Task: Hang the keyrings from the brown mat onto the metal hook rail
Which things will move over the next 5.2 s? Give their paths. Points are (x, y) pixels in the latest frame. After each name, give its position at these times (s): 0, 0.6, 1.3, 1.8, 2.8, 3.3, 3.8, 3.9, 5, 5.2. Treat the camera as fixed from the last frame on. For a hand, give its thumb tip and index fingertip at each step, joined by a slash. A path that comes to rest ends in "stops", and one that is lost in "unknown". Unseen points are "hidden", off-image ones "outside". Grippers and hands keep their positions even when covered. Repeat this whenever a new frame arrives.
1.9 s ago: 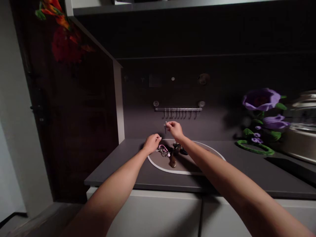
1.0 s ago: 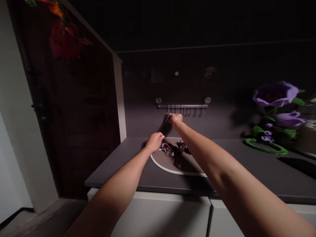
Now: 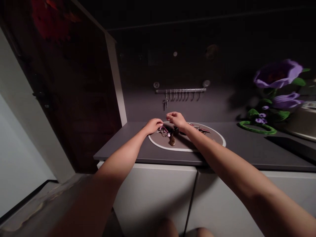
bunch of silver keys: (162, 132) (162, 132) (161, 126) (162, 123) (165, 121) (170, 112) (170, 102) (169, 103) (170, 105) (169, 106)
left hand: (162, 124)/(164, 125) (163, 130)/(164, 130) (163, 120)/(161, 120) (162, 117)/(161, 118) (165, 119)/(163, 118) (163, 122)/(164, 124) stops
right hand: (167, 115)/(166, 116) (166, 128)/(164, 129) (164, 126)/(162, 126) (163, 121)/(163, 121) (166, 118)/(167, 119) (171, 108)/(172, 109) (172, 97)/(172, 98) (172, 97)/(172, 98) (172, 102)/(172, 102) (172, 105)/(172, 104)

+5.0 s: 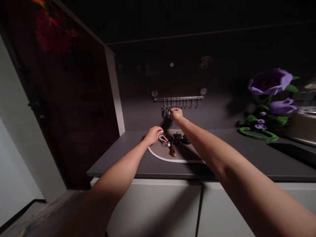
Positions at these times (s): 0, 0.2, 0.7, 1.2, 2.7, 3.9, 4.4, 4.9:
keyring with pink loop strap: (164, 139) (164, 139) (164, 139) (164, 139) (161, 130) (167, 133) (169, 123) (171, 113)
left hand: (162, 131)/(164, 133) (163, 132)/(165, 133) (166, 138)/(169, 138) (165, 138)/(164, 137) (163, 125)/(162, 126) (167, 131)/(166, 130) (164, 128)/(165, 133) (165, 128)/(166, 132)
right hand: (170, 109)/(171, 109) (170, 113)/(170, 112) (168, 124)/(169, 122) (168, 132)/(165, 130) (163, 129)/(163, 128) (171, 121)/(170, 122) unknown

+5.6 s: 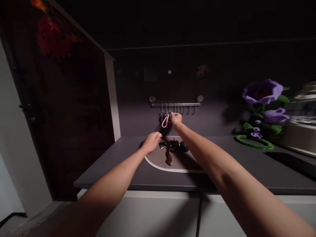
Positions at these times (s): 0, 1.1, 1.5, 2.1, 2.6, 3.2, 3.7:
keyring with black-headed keys: (163, 144) (163, 144) (163, 144) (160, 144) (160, 141) (161, 138) (165, 134)
left hand: (160, 134)/(162, 138) (160, 140)/(163, 139) (158, 142)/(162, 142) (157, 139)/(159, 140) (157, 135)/(160, 135) (159, 133)/(161, 132) (160, 135)/(162, 134)
right hand: (171, 112)/(170, 114) (168, 126)/(166, 126) (164, 139)/(161, 139) (163, 139)/(161, 139) (162, 136)/(160, 136) (162, 134)/(162, 135) (166, 129)/(166, 131)

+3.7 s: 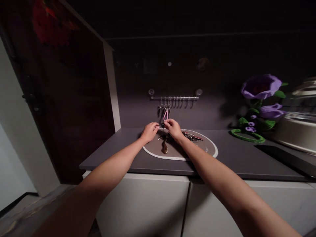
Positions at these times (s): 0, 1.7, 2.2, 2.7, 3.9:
keyring with black-headed keys: (162, 126) hidden (171, 111) stops
left hand: (158, 127)/(160, 126) (159, 129)/(161, 132) (158, 131)/(160, 132) (159, 131)/(160, 133) (162, 132)/(163, 134)

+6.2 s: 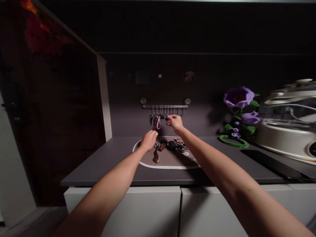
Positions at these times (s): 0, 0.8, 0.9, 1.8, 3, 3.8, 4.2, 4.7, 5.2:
keyring with long bronze fob: (156, 156) (156, 156) (156, 156) (156, 156) (156, 156) (153, 150) (153, 147) stops
left hand: (156, 133)/(158, 136) (155, 133)/(157, 135) (155, 132)/(157, 135) (154, 133)/(156, 135) (161, 144)/(159, 146) (157, 138)/(156, 139) (156, 132)/(155, 133) (157, 131)/(156, 132) (158, 130)/(156, 130)
right hand: (168, 117)/(167, 117) (166, 113)/(166, 114) (167, 114)/(166, 114) (166, 117)/(166, 117) (162, 139)/(160, 139) (161, 141)/(158, 141) (158, 137)/(156, 136) (159, 134)/(158, 135) (160, 132)/(160, 133)

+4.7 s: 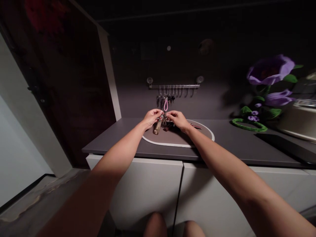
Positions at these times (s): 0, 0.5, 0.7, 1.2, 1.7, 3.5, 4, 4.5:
keyring with long bronze fob: (159, 125) (159, 124) (159, 125) (164, 121) (173, 108) hidden (174, 105) (175, 104)
left hand: (164, 111)/(163, 112) (165, 110)/(164, 111) (165, 111)/(165, 111) (165, 109)/(166, 110) (164, 112)/(165, 118) (163, 115)/(165, 119) (164, 118)/(165, 119) (165, 118)/(164, 118)
right hand: (166, 114)/(165, 116) (167, 112)/(167, 113) (167, 112)/(168, 113) (172, 109)/(173, 111) (179, 97)/(181, 98) unknown

